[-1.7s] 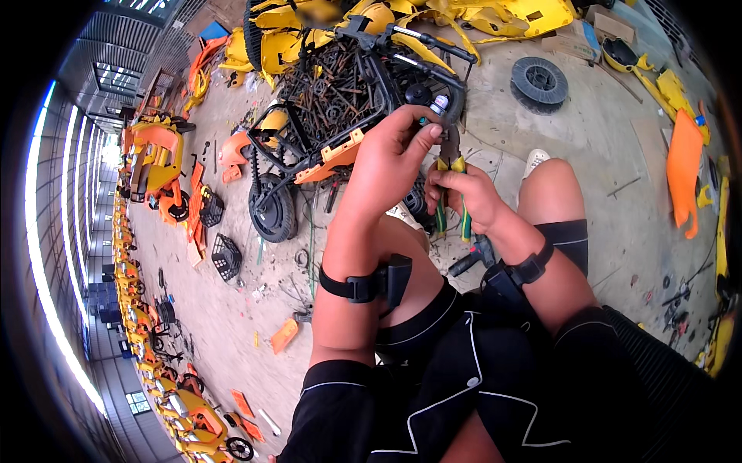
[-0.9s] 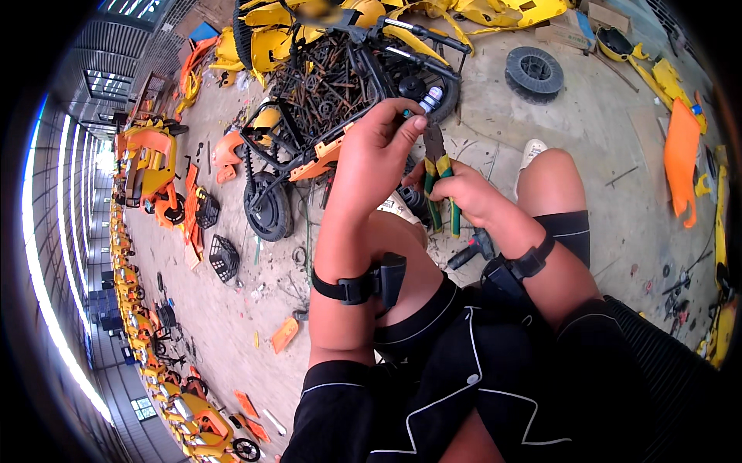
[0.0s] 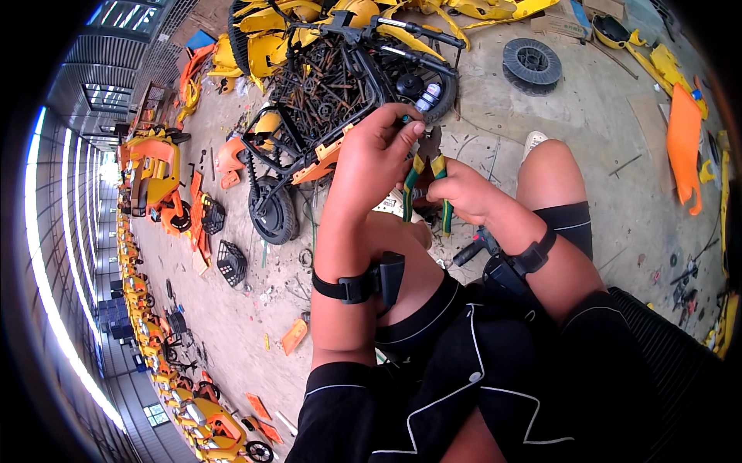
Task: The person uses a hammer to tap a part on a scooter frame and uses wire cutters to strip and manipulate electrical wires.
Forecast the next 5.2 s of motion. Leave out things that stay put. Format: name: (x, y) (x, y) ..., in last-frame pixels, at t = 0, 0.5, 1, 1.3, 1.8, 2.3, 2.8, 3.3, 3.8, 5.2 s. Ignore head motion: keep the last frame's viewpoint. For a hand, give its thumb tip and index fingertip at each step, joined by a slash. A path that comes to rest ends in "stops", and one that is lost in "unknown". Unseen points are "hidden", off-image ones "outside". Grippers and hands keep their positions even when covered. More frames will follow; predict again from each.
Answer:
green and yellow wire cutters: (429, 169) (437, 163) (447, 161) (437, 158) (454, 157) (435, 158) (428, 154) (428, 154) (436, 149) (441, 146)
short grey wire piece: (412, 120) (415, 120) (423, 123) (408, 116) (395, 112) (392, 114) (397, 119) (405, 119) (411, 119) (405, 116)
left hand: (420, 129)/(417, 120) (424, 128)/(421, 119) (431, 131)/(425, 118) (410, 120)/(408, 118) (404, 112)/(402, 112) (403, 115)/(398, 114) (401, 120)/(397, 117) (411, 122)/(406, 118) (412, 124)/(406, 118) (405, 119)/(400, 112)
right hand: (429, 194)/(404, 175) (429, 181)/(416, 170) (430, 163)/(427, 174) (428, 167)/(415, 161) (448, 162)/(435, 146) (432, 186)/(413, 170) (438, 195)/(403, 159) (437, 197)/(404, 159) (430, 179)/(416, 163) (450, 178)/(421, 152)

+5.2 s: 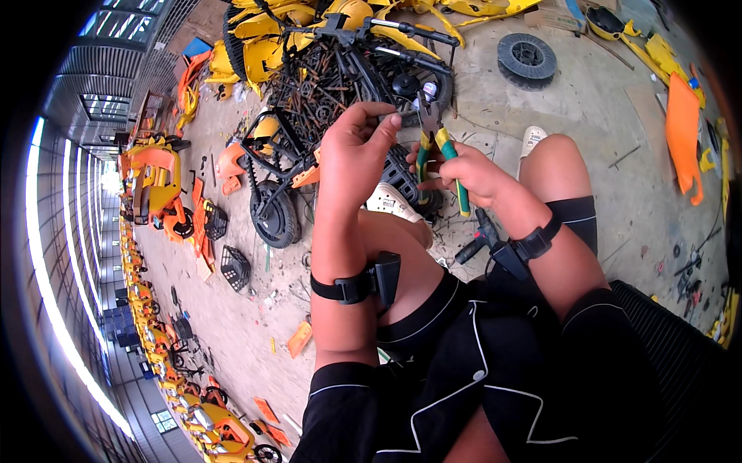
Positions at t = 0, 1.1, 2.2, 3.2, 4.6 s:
short grey wire piece: (397, 117) (403, 125) (405, 122) (405, 126) (412, 120)
left hand: (397, 119)/(392, 113) (407, 133)/(399, 124) (403, 127)/(398, 120) (403, 134)/(398, 127) (415, 129)/(408, 121)
right hand: (446, 176)/(415, 151) (427, 181)/(408, 164) (435, 172)/(419, 157) (433, 189)/(404, 157) (423, 173)/(415, 150)

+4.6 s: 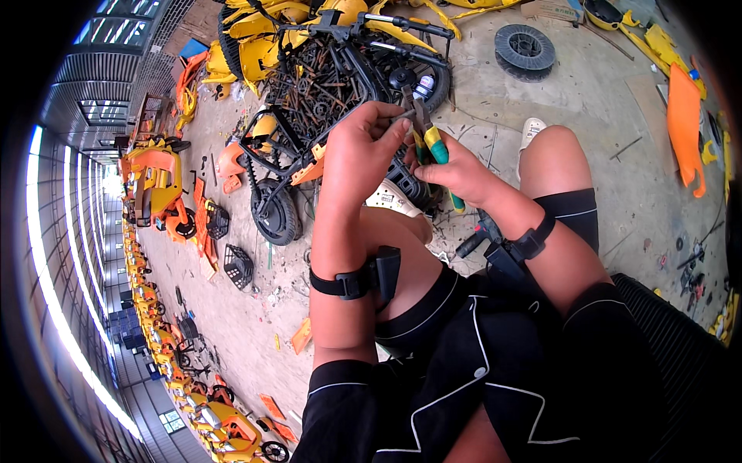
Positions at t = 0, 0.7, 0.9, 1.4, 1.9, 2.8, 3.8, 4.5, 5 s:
green and yellow wire cutters: (427, 142) (430, 143) (438, 142) (448, 140) (430, 145) (445, 139) (443, 141) stops
short grey wire piece: (403, 116) (402, 120) (408, 121) (392, 116) (402, 122) (425, 112) (420, 112) (412, 117) (411, 116)
left hand: (406, 125)/(399, 117) (405, 130)/(398, 120) (413, 129)/(407, 122) (396, 124)/(391, 109) (408, 130)/(404, 118) (427, 122)/(422, 105) (423, 122)/(418, 107) (417, 125)/(413, 107) (415, 123)/(409, 109)
right hand: (416, 169)/(408, 145) (416, 158)/(417, 156) (424, 158)/(428, 156) (444, 168)/(428, 146) (426, 175)/(410, 150) (440, 171)/(431, 137) (437, 171)/(425, 137) (438, 171)/(427, 146) (419, 162)/(424, 148)

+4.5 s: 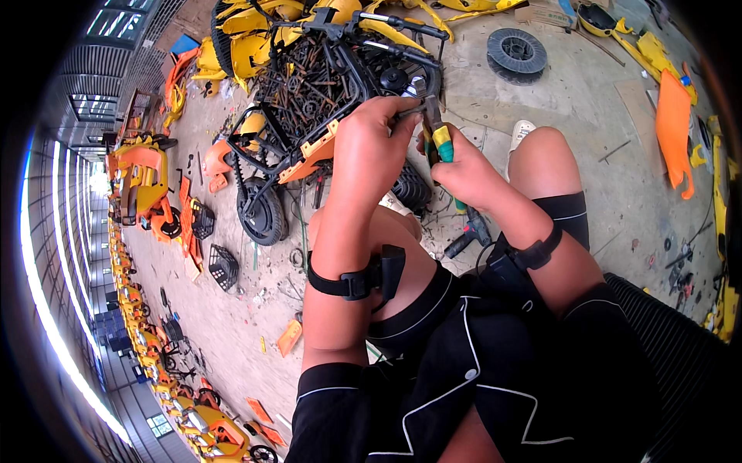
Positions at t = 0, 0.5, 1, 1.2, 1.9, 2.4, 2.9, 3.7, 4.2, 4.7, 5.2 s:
left hand: (417, 119)/(413, 101) (415, 117)/(409, 103) (412, 118)/(405, 105) (409, 117)/(404, 105) (403, 113)/(398, 100) (419, 122)/(412, 109) (419, 118)/(411, 106) (423, 124)/(414, 113) stops
right hand: (434, 167)/(423, 142) (415, 157)/(420, 143) (413, 150)/(422, 146) (417, 149)/(423, 147) (433, 159)/(415, 137) (428, 166)/(409, 145) stops

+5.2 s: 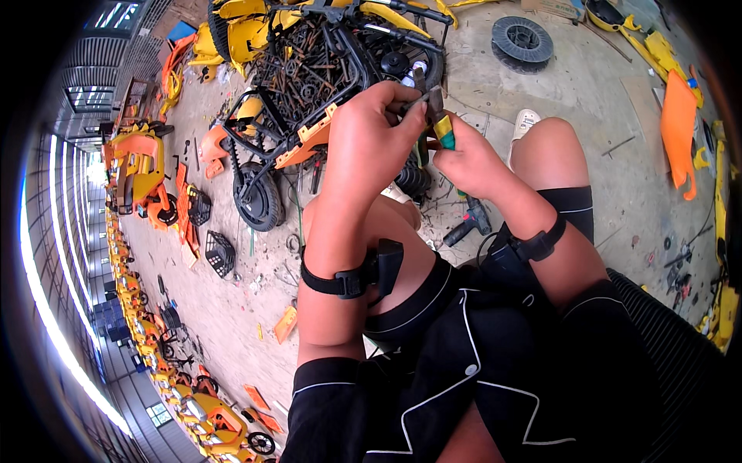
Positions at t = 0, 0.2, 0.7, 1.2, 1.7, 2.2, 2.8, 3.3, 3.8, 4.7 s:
green and yellow wire cutters: (439, 128) (440, 129) (440, 128) (441, 128) (443, 129) (442, 130) (416, 124) (419, 110) (418, 111) (431, 101)
short grey wire piece: (417, 101) (417, 101) (417, 101) (419, 100) (419, 104) (415, 109) (381, 101) (385, 84) (384, 84) (367, 73)
left hand: (421, 108)/(413, 101) (421, 107)/(413, 100) (420, 108)/(411, 96) (427, 108)/(416, 98) (426, 110)/(413, 100) (438, 114)/(414, 100) (418, 96)/(400, 92) (395, 93)/(383, 85) (394, 93)/(384, 87) (370, 77)/(366, 72)
right hand: (435, 153)/(417, 117) (434, 153)/(418, 114) (436, 152)/(421, 115) (426, 151)/(417, 118) (414, 142)/(414, 120) (418, 144)/(414, 124) (406, 173)/(396, 141) (408, 143)/(408, 135) (408, 144)/(409, 141) (431, 145)/(413, 112)

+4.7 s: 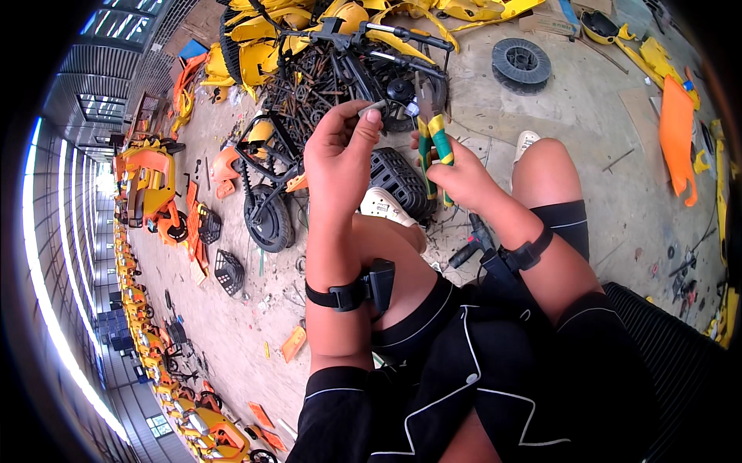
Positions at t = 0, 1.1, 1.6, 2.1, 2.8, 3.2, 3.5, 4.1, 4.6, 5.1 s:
green and yellow wire cutters: (431, 130) (410, 147) (415, 146) (419, 143) (417, 145) (414, 143) (427, 149) (437, 146) stops
short grey wire piece: (372, 108) (389, 115) (391, 122) (391, 121) (392, 120) (382, 124) (388, 121) (401, 114) (405, 115) (410, 111)
left hand: (375, 112)/(372, 106) (392, 125)/(383, 121) (391, 131)/(383, 125) (392, 130)/(385, 122) (393, 128)/(386, 117) (388, 132)/(382, 123) (402, 129)/(392, 121) (409, 126)/(399, 119) (412, 128)/(400, 120) (416, 126)/(403, 119)
right hand: (433, 171)/(415, 141) (432, 196)/(400, 152) (430, 189)/(407, 147) (431, 187)/(416, 131) (412, 182)/(406, 143) (414, 182)/(405, 151) (421, 176)/(407, 163) (427, 178)/(415, 165) stops

